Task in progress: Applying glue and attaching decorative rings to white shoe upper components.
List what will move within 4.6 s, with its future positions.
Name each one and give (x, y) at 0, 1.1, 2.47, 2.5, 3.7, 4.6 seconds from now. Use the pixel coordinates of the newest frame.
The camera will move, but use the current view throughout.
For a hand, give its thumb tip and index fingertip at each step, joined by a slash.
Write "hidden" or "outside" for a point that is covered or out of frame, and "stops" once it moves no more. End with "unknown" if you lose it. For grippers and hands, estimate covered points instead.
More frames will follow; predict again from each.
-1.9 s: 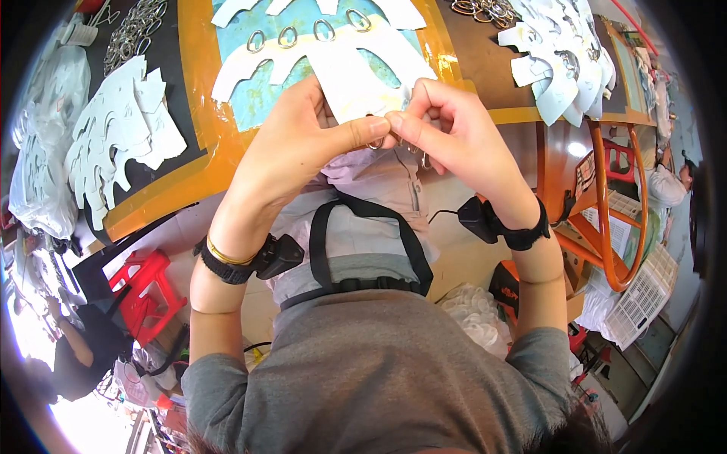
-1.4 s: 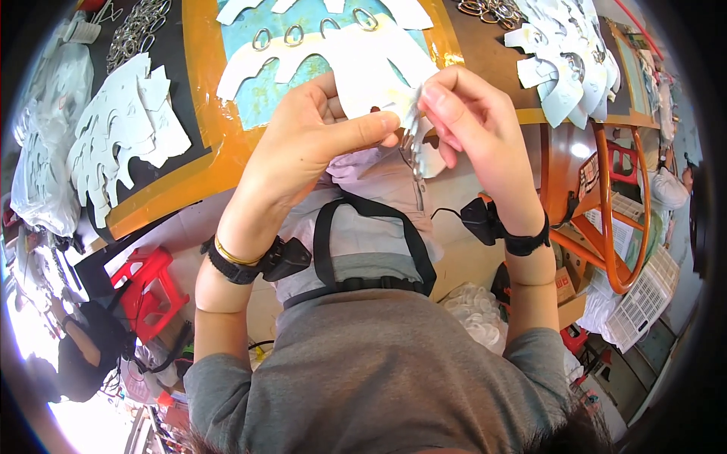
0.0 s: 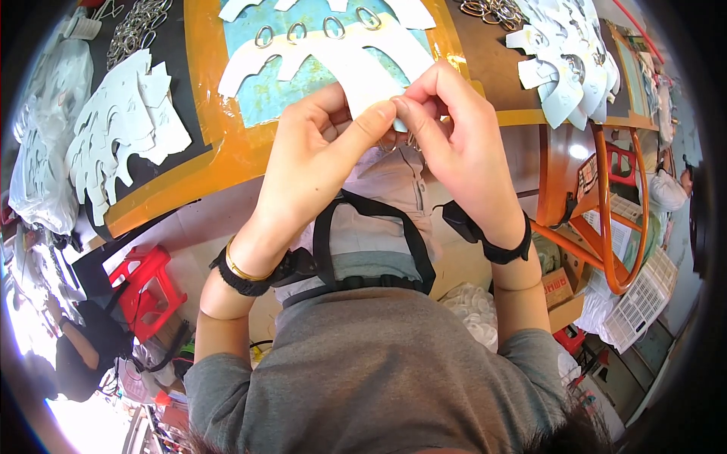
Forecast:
white shoe upper piece with metal rings: (394, 102) (410, 111) (443, 78) (442, 77) (444, 84) (437, 83)
left hand: (391, 112)/(391, 99) (395, 116)/(396, 101) (426, 89)/(411, 41) (424, 86)/(410, 33) (404, 130)/(434, 101) (408, 122)/(427, 107)
right hand: (398, 107)/(418, 107) (424, 128)/(428, 126) (449, 90)/(460, 91) (448, 90)/(459, 91) (456, 92)/(471, 85) (445, 84)/(457, 83)

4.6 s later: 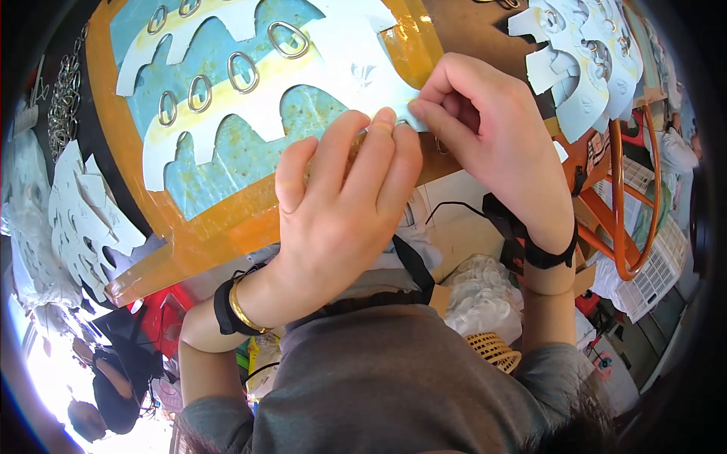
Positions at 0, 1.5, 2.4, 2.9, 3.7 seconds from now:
white shoe upper piece with metal rings: (411, 106) (428, 109) (435, 102) (427, 98) (421, 104)
left hand: (377, 165)/(399, 144) (371, 165)/(411, 125) (372, 168)/(413, 127) (334, 170)/(386, 122) (329, 172)/(379, 126)
right hand: (423, 105)/(440, 102) (425, 105)/(449, 95) (433, 68)/(445, 78) (434, 151)/(430, 120) (461, 135)/(440, 103)

